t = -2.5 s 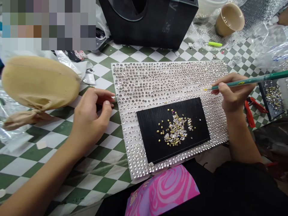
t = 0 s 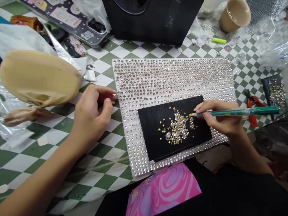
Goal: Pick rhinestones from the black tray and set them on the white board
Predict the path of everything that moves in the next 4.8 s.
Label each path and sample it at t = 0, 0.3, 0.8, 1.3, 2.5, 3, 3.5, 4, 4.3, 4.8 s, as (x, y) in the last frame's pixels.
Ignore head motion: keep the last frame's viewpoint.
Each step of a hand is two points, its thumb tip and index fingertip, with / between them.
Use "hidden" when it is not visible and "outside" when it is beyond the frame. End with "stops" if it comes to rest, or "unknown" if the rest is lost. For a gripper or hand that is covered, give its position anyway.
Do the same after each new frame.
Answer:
green rhinestone picker pencil: (234, 112) (249, 120) (247, 129) (257, 116) (252, 94) (231, 127) (262, 78) (251, 79) (253, 82) (228, 120)
right hand: (202, 114)/(198, 114) (216, 115)/(213, 114) (216, 121)/(212, 119) (229, 110)/(226, 108) (219, 95)/(216, 96) (198, 125)/(193, 124) (236, 78)/(235, 79) (222, 81)/(218, 82) (226, 83)/(223, 85) (197, 121)/(193, 121)

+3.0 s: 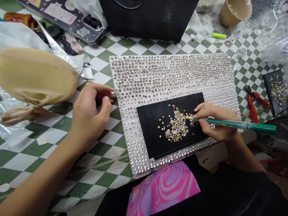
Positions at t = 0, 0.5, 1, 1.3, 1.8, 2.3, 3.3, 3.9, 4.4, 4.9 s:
green rhinestone picker pencil: (231, 124) (263, 73) (252, 75) (254, 77) (228, 116) (258, 85) (241, 102) (234, 112) (254, 75) (251, 84)
right hand: (198, 122)/(193, 121) (236, 73)/(235, 75) (222, 78)/(218, 79) (226, 79)/(223, 82) (197, 118)/(192, 118) (232, 85)/(228, 85) (208, 102)/(204, 101) (203, 113)/(199, 112) (227, 77)/(226, 80) (223, 84)/(220, 85)

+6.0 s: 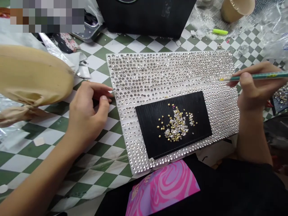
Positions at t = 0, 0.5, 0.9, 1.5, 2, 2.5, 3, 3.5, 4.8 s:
green rhinestone picker pencil: (260, 76) (255, 73) (257, 76) (256, 78) (258, 76) (257, 75) (255, 76) (260, 79) (255, 82)
left hand: (105, 98)/(110, 90) (128, 124)/(135, 116) (145, 142)/(152, 138) (145, 141)/(155, 137) stops
right hand: (236, 77)/(233, 78) (229, 74)/(225, 75) (230, 75)/(227, 76) (228, 76)/(224, 77) (229, 75)/(226, 76) (228, 75)/(225, 76) (228, 75)/(224, 76) (231, 80)/(235, 67) (229, 77)/(225, 78)

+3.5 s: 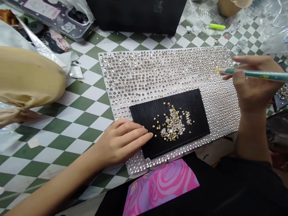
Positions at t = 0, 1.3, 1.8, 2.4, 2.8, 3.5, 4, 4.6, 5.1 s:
green rhinestone picker pencil: (257, 74) (253, 78) (258, 79) (227, 124) (257, 82) (253, 81) (228, 121) (228, 126) (259, 82)
right hand: (228, 77)/(231, 63) (226, 74)/(222, 75) (234, 74)/(229, 72) (196, 120)/(189, 118) (232, 80)/(228, 79) (230, 77)/(229, 77) (197, 122)/(191, 118) (197, 121)/(190, 122) (237, 78)/(232, 78)

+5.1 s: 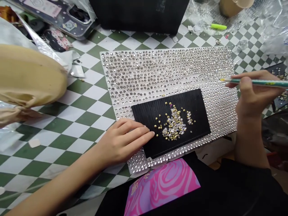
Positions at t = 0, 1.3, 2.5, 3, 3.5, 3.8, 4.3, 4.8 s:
green rhinestone picker pencil: (260, 83) (237, 116) (239, 116) (236, 115) (236, 115) (248, 105) (236, 114) (263, 74)
right hand: (238, 78)/(233, 79) (204, 115)/(199, 112) (206, 111)/(202, 108) (204, 112)/(199, 109) (203, 112)/(199, 109) (220, 103)/(216, 100) (202, 111)/(197, 110) (247, 71)/(245, 73)

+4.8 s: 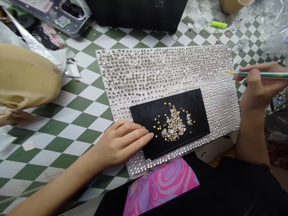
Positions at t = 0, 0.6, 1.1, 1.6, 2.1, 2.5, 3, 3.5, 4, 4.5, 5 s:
green rhinestone picker pencil: (265, 74) (256, 76) (252, 98) (237, 120) (263, 75) (261, 78) (259, 78) (263, 79) (238, 117) (267, 74) (261, 71)
right hand: (248, 70)/(246, 72) (230, 72)/(226, 73) (222, 94)/(218, 92) (202, 117)/(196, 117) (242, 73)/(240, 72) (237, 73)/(234, 73) (234, 74)/(229, 74) (236, 77)/(239, 65) (205, 114)/(202, 112) (253, 75)/(250, 74) (239, 69)/(246, 70)

